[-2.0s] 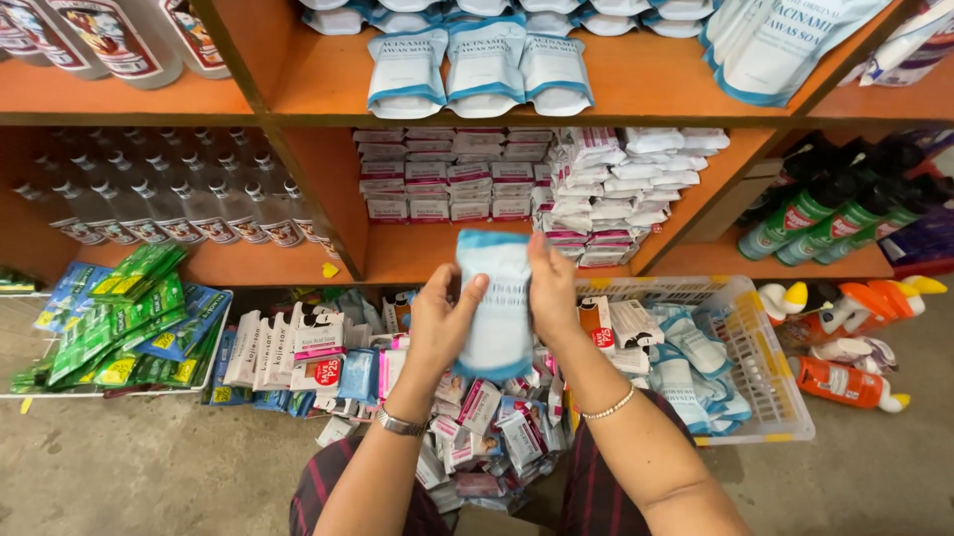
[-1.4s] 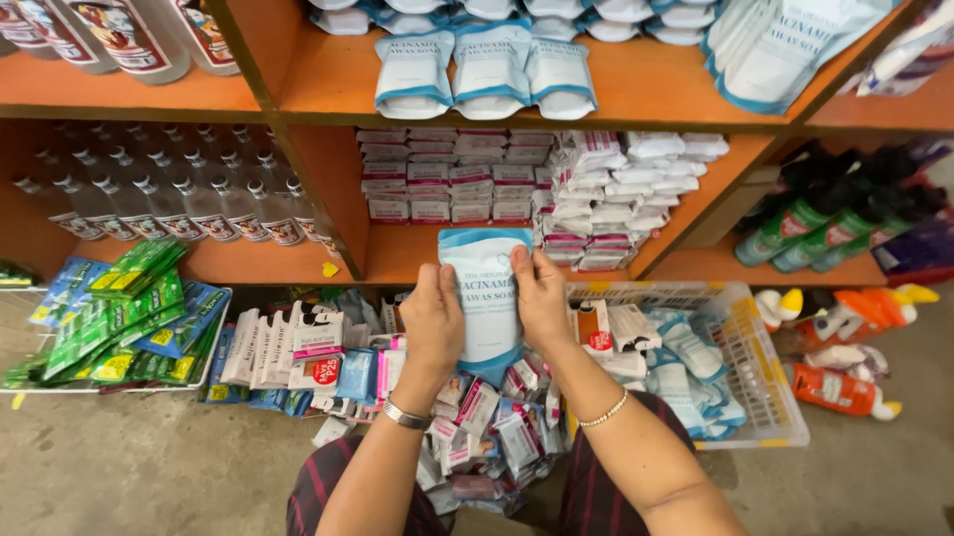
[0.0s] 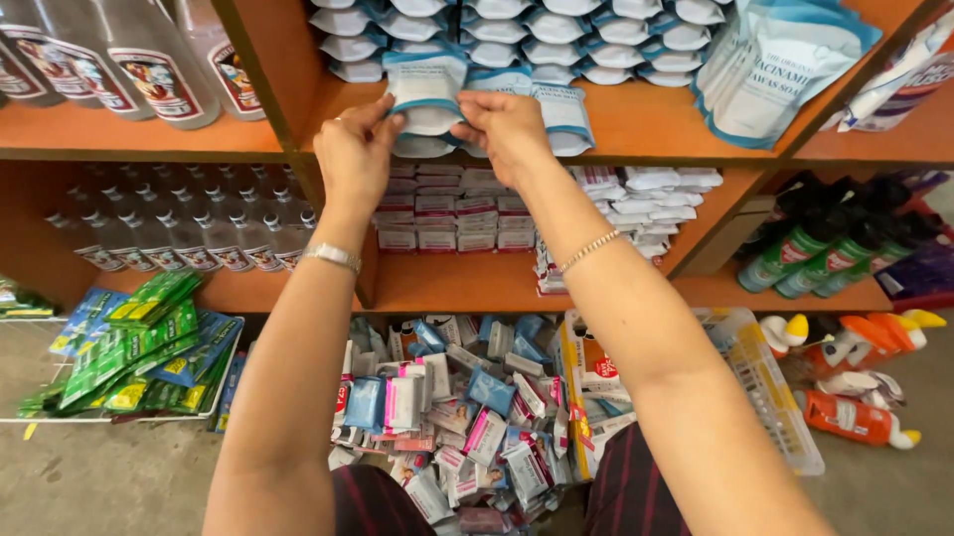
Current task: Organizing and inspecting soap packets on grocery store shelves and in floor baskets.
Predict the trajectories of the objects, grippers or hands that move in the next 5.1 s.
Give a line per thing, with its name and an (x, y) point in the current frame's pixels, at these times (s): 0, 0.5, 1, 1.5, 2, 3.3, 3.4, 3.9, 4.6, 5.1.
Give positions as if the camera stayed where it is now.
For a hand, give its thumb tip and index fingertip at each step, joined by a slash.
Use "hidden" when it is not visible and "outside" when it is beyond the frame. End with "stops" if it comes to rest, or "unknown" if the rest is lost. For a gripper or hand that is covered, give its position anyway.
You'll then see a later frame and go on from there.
white and blue soap pouch: (425, 89) hidden hidden hidden hidden (385, 95) stops
white and blue soap pouch: hidden hidden hidden hidden (675, 424) (487, 338) (483, 335) (462, 363) (477, 344) (475, 363)

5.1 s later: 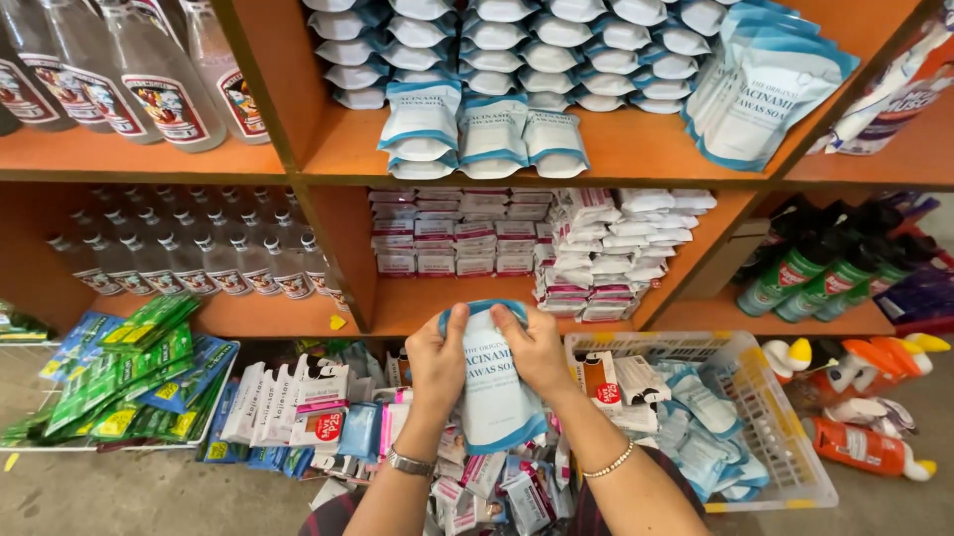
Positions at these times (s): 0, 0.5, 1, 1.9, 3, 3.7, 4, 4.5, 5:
white and blue soap pouch: (492, 375) (482, 353) (483, 341) (489, 331) (482, 313) (495, 299) (477, 290) (470, 291) (488, 327)
left hand: (462, 308)/(463, 335) (450, 307)/(447, 322) (444, 310)/(443, 328) (456, 311)/(450, 335) (452, 312)/(465, 334) (505, 362)/(502, 316) (469, 342)/(477, 311) (456, 342)/(478, 313) (481, 347)/(466, 313)
right hand: (496, 311)/(491, 326) (509, 306)/(500, 312) (513, 302)/(511, 319) (522, 298)/(520, 314) (519, 300)/(510, 314) (528, 291)/(520, 294) (477, 350)/(476, 297) (503, 334)/(483, 299) (514, 321)/(486, 320)

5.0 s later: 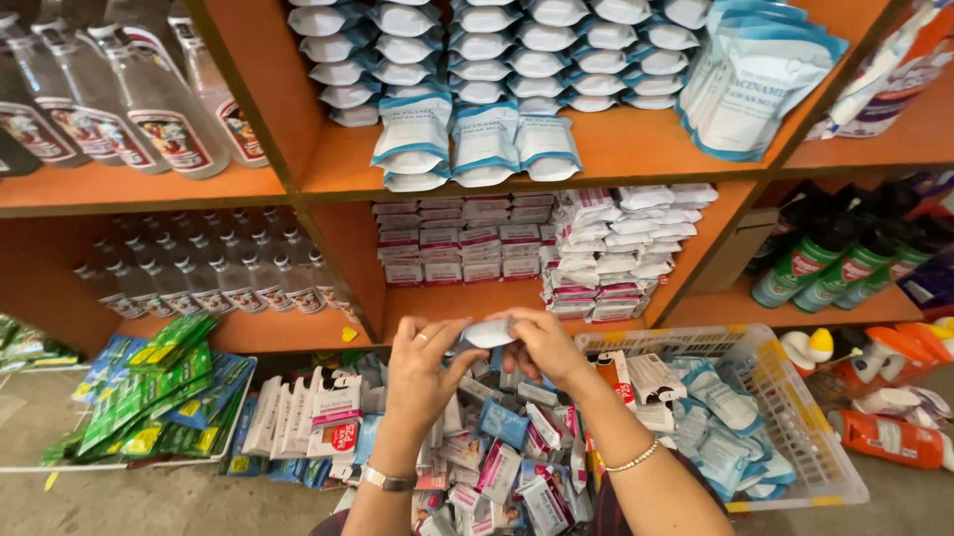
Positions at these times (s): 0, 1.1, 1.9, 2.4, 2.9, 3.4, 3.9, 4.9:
white and blue soap pouch: (489, 332) (491, 359) (476, 324) (490, 310) (490, 327) (487, 382) (495, 365) (494, 206)
left hand: (482, 352)/(465, 319) (456, 322)/(454, 342) (445, 318)/(444, 337) (485, 352)/(490, 346) (461, 363)/(477, 328) (468, 332)/(469, 339) (461, 322)/(459, 340) (480, 283)/(464, 241)
right hand: (515, 325)/(488, 325) (523, 297)/(510, 317) (508, 313)/(498, 330) (521, 302)/(513, 319) (517, 301)/(504, 323) (494, 334)/(485, 333) (514, 306)/(513, 303) (525, 233)/(539, 196)

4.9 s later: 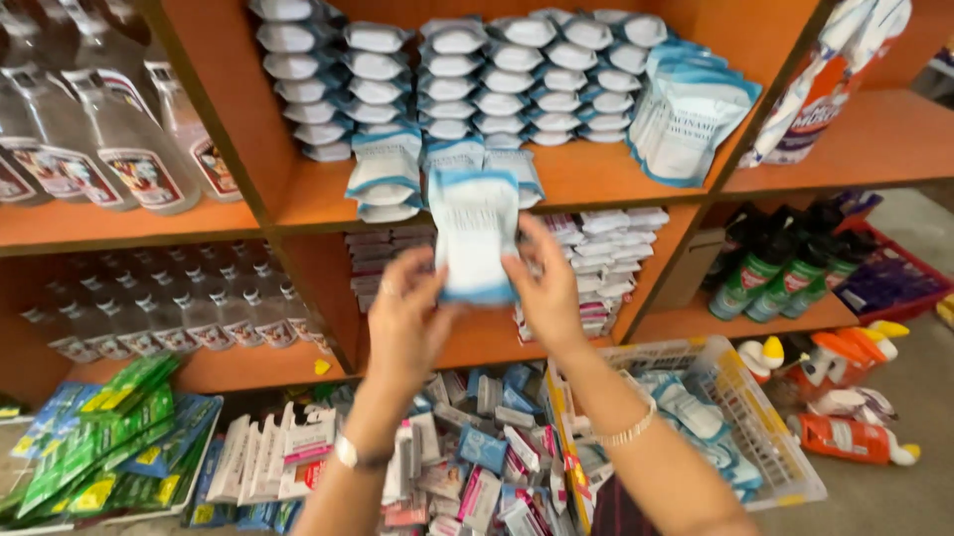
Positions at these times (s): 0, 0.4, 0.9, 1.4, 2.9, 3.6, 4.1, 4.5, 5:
white and blue soap pouch: (475, 235) (475, 162) (483, 154) hidden hidden (409, 187) stops
white and blue soap pouch: hidden hidden hidden hidden (667, 484) (494, 389) (447, 418) (434, 424) (438, 403)
left hand: (464, 308)/(448, 269) (458, 179)/(447, 160) (432, 176)/(424, 190) (510, 253)/(514, 242) (662, 507)/(662, 473) (467, 388)/(463, 376) (401, 365)/(411, 379) (396, 358)/(411, 375) (399, 368)/(404, 381)
right hand: (506, 261)/(518, 227) (492, 181)/(494, 161) (480, 189)/(488, 170) (633, 233)/(629, 221) (671, 471)/(672, 488) (518, 346)/(508, 356) (472, 370)/(463, 366) (449, 374)/(456, 376) (471, 347)/(472, 363)

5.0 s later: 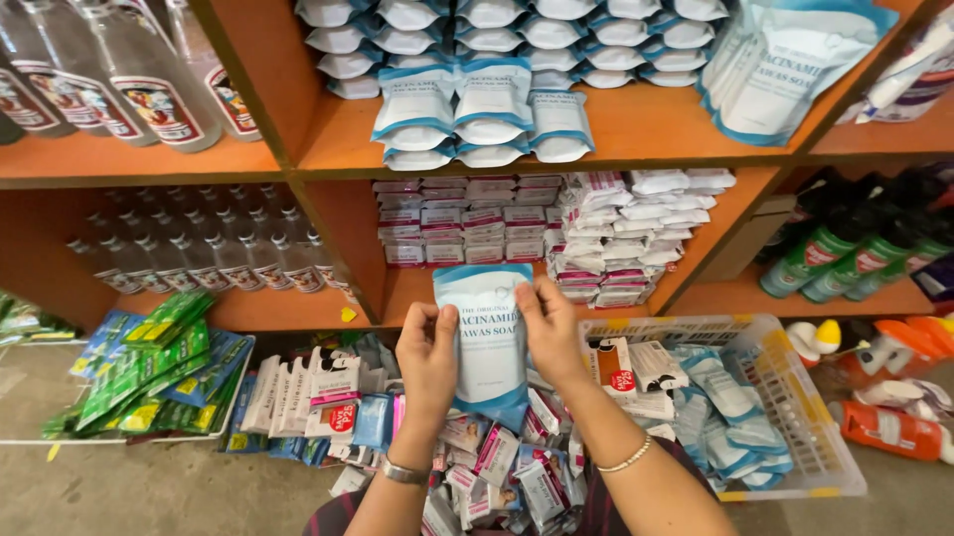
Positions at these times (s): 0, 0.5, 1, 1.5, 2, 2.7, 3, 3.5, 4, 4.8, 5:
white and blue soap pouch: (486, 342) (485, 319) (501, 302) (505, 289) (475, 282) (483, 279) (488, 282) (499, 317) (493, 356) (488, 362) (484, 351)
left hand: (449, 306)/(453, 319) (448, 300)/(446, 325) (470, 306)/(473, 328) (513, 371)/(494, 296) (481, 334)/(476, 296) (459, 321)/(468, 291) (470, 324)/(467, 297) (498, 353)/(473, 292) (491, 315)/(484, 310) (449, 303)/(445, 327) (440, 304)/(438, 328)
right hand: (522, 289)/(520, 306) (524, 289)/(516, 302) (537, 276)/(527, 300) (542, 273)/(525, 282) (495, 332)/(483, 294) (509, 316)/(491, 291) (508, 317)/(489, 303) (529, 306)/(508, 293) (519, 297)/(511, 324) (518, 299)/(518, 317) (518, 299)/(518, 315)

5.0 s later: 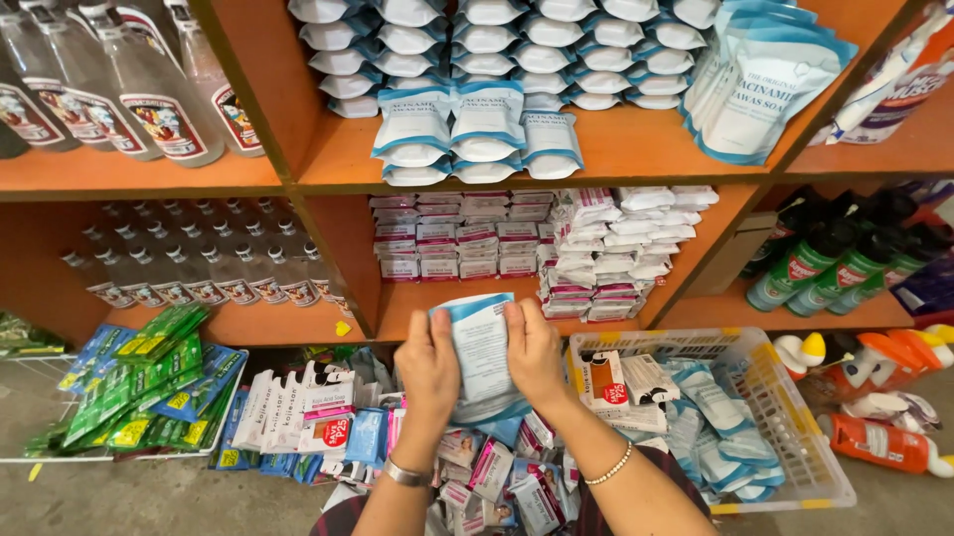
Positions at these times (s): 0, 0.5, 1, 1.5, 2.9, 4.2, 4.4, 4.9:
white and blue soap pouch: (479, 357) (468, 337) (475, 318) (480, 311) (488, 375) (493, 359) (487, 363) (503, 366)
left hand: (436, 312)/(434, 335) (429, 308)/(430, 331) (446, 315)/(449, 340) (464, 337)/(466, 348) (461, 325)/(477, 332) (443, 316)/(456, 339) (452, 322)/(450, 347) (479, 342)/(468, 360)
right hand: (511, 306)/(512, 322) (505, 308)/(510, 325) (516, 303)/(508, 322) (520, 301)/(526, 320) (509, 308)/(499, 323) (536, 293)/(516, 313) (527, 294)/(514, 307) (531, 288)/(530, 304)

